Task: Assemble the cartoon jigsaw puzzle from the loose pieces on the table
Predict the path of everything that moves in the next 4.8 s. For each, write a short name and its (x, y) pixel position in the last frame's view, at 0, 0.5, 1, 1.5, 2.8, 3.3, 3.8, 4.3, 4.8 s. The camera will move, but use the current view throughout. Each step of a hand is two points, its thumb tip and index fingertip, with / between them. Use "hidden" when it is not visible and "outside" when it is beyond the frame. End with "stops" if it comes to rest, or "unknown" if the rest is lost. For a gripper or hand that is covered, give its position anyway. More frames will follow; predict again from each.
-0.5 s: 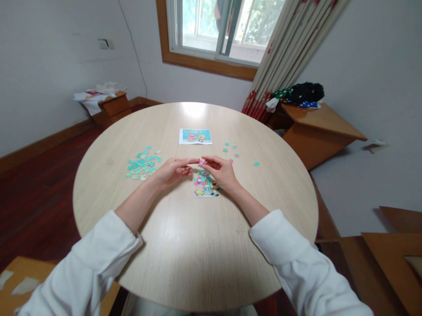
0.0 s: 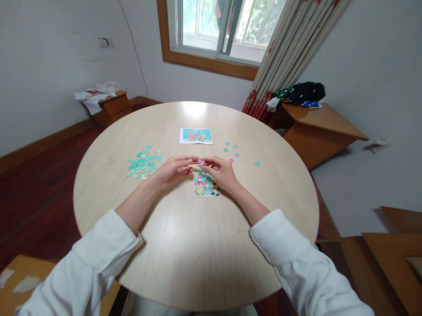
pink puzzle piece: (200, 162) (198, 164) (199, 164) (199, 163) (199, 173) (199, 176) (199, 181) (199, 185) (200, 186)
left hand: (195, 163)/(199, 161) (200, 168)/(198, 163) (199, 167)/(198, 163) (198, 166)/(197, 163) (202, 176)/(199, 174) (200, 177)/(196, 174) (199, 184)/(185, 176) (201, 188)/(186, 179) (200, 189)/(189, 183)
right hand: (201, 166)/(199, 162) (198, 166)/(198, 163) (199, 167)/(198, 163) (200, 167)/(198, 162) (201, 168)/(202, 171) (201, 171)/(202, 173) (199, 180)/(201, 182) (199, 182)/(202, 184) (198, 183)/(201, 186)

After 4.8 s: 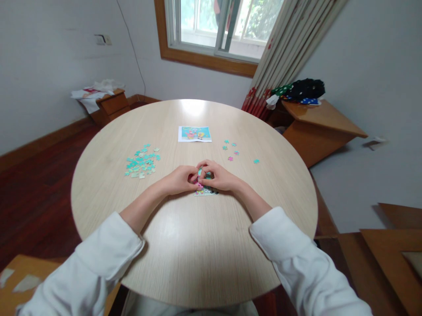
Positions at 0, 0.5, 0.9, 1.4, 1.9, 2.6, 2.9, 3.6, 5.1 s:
left hand: (200, 188)/(189, 181) (201, 188)/(190, 182) (203, 189)/(190, 182) (200, 186)/(188, 181) (199, 184)/(186, 180) (198, 172)/(189, 175) (195, 171)/(191, 173) (190, 170)/(188, 171) (187, 168)/(185, 167)
right hand: (198, 182)/(201, 184) (199, 182)/(201, 184) (200, 184)/(202, 184) (200, 184)/(203, 183) (201, 183)/(203, 182) (207, 171)/(204, 171) (207, 170)/(205, 170) (230, 161)/(229, 160) (228, 160)/(228, 160)

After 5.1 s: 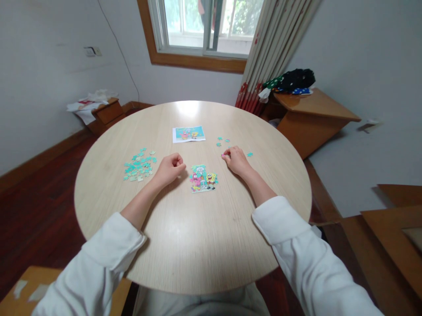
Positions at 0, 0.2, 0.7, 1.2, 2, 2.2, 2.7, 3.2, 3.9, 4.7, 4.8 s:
pink puzzle piece: (223, 156) (217, 156) (209, 156) (211, 158) (211, 159) (211, 160) (209, 157) (201, 165) (198, 167) (195, 171) (194, 173)
left hand: (183, 167)/(181, 167) (183, 167)/(181, 167) (184, 167)/(182, 167) (184, 167)/(182, 167) (184, 167)/(181, 168) (185, 168)/(182, 168) (185, 168)/(182, 169) (191, 168)/(188, 168) (196, 171)/(196, 166) (196, 176)/(194, 174) (197, 177)/(193, 176)
right hand: (223, 156)/(223, 156) (223, 157)/(222, 156) (211, 160)/(209, 153) (210, 160)/(210, 159) (210, 161)/(211, 159) (210, 161)/(210, 160) (210, 159)/(206, 158) (200, 163)/(203, 163) (197, 165)/(198, 165) (195, 171)/(196, 170) (194, 173)/(195, 171)

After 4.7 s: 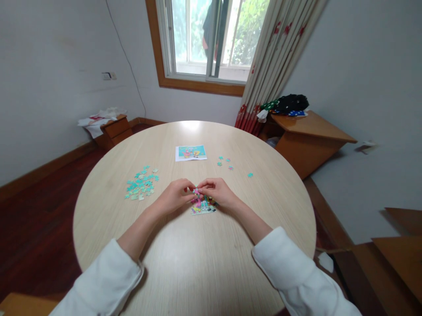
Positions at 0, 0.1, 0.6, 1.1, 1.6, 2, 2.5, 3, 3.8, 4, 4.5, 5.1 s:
partly assembled cartoon puzzle: (203, 205) (203, 205) (203, 205) (203, 205) (203, 205) (203, 205) (203, 205) (199, 205) (202, 197) (203, 195) (206, 189) (206, 186)
pink puzzle piece: (196, 191) (195, 193) (195, 199) (194, 201) (193, 201) (193, 202) (194, 204) (193, 204) (197, 197) (197, 195) (198, 191) hidden
left hand: (197, 196)/(195, 194) (197, 197)/(194, 196) (196, 202)/(192, 203) (194, 201)/(191, 204) (194, 202)/(190, 205) (195, 203)/(191, 205) (196, 204)/(190, 206) (194, 203)/(188, 206) (195, 196)/(189, 201) (195, 194)/(190, 199) (191, 187)/(189, 191) (204, 201)/(208, 190)
right hand: (196, 191)/(197, 190) (195, 193)/(196, 191) (193, 199)/(194, 197) (193, 202)/(195, 202) (194, 203)/(195, 204) (194, 203)/(194, 204) (194, 204)/(194, 205) (195, 204)/(194, 206) (199, 197)/(198, 199) (200, 195)/(199, 197) (213, 178)/(208, 178) (226, 171)/(219, 165)

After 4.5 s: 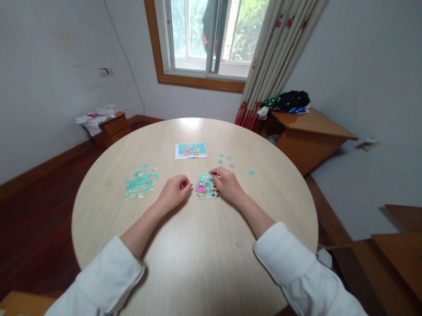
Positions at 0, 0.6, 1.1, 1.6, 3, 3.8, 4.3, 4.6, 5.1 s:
partly assembled cartoon puzzle: (206, 187) (206, 183) (200, 181) (199, 180) (197, 178) stops
left hand: (191, 185)/(189, 190) (205, 199)/(208, 188) (205, 195)/(207, 183) (210, 192)/(209, 186) (207, 194)/(206, 181) (207, 194)/(204, 181) stops
right hand: (213, 176)/(208, 176) (227, 169)/(219, 163) (228, 170)/(220, 163) (223, 169)/(221, 161) (219, 168)/(218, 167) (222, 167)/(219, 166) (220, 168)/(221, 167) (219, 168)/(220, 167) (219, 167)/(217, 165)

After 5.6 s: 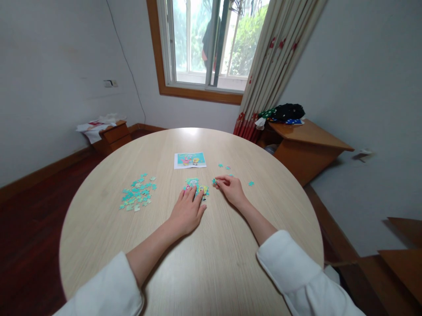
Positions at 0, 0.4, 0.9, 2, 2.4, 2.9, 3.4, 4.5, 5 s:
teal puzzle piece: (214, 182) (210, 187) (208, 190) stops
right hand: (214, 180)/(214, 180) (211, 186)/(211, 185) (209, 190)/(209, 190) (210, 190)/(207, 188) (210, 190)/(207, 190) (209, 190)/(206, 190) (210, 191)/(206, 190) (208, 190)/(207, 187) (208, 190)/(209, 188)

